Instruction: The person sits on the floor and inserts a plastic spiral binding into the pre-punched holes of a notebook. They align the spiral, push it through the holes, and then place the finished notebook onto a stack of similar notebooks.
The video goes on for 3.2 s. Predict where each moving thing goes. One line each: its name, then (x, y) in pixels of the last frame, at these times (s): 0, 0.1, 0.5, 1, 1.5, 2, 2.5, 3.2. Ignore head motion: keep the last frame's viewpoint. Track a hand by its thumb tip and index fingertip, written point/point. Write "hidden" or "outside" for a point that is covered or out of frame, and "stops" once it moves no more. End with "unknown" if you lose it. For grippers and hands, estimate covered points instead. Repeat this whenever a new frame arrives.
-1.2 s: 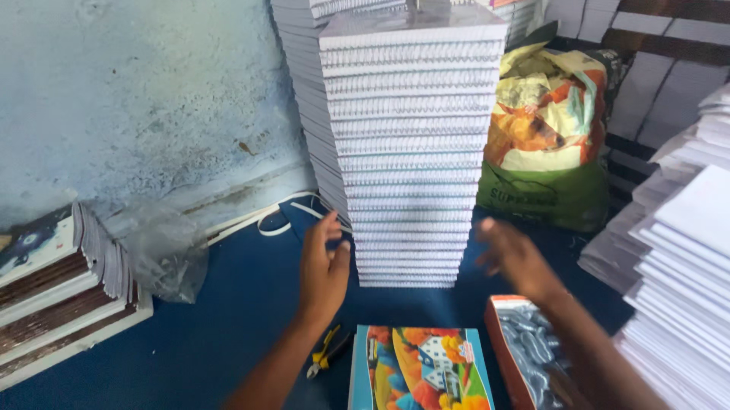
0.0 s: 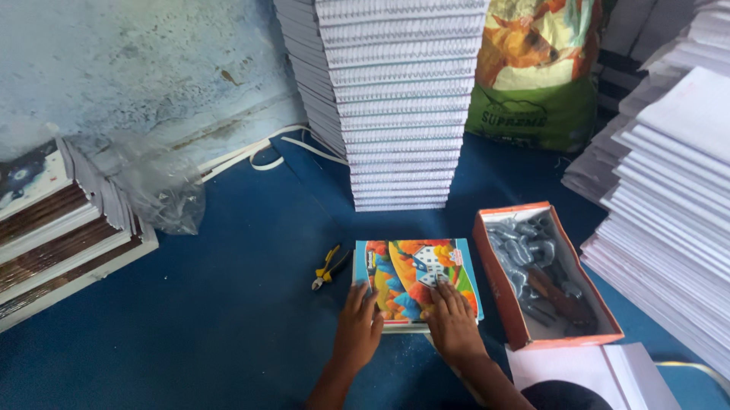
left hand: (382, 314)/(374, 292) (382, 315)/(374, 292) (373, 306)/(351, 291) (363, 306)/(360, 298) (361, 302)/(361, 300) (360, 305)/(358, 299) (359, 304)/(347, 298) (374, 314)/(377, 288)
right hand: (426, 313)/(436, 287) (427, 314)/(437, 289) (455, 301)/(483, 281) (458, 305)/(469, 292) (456, 308)/(457, 304) (447, 324)/(467, 302) (461, 314)/(474, 297) (450, 304)/(455, 283)

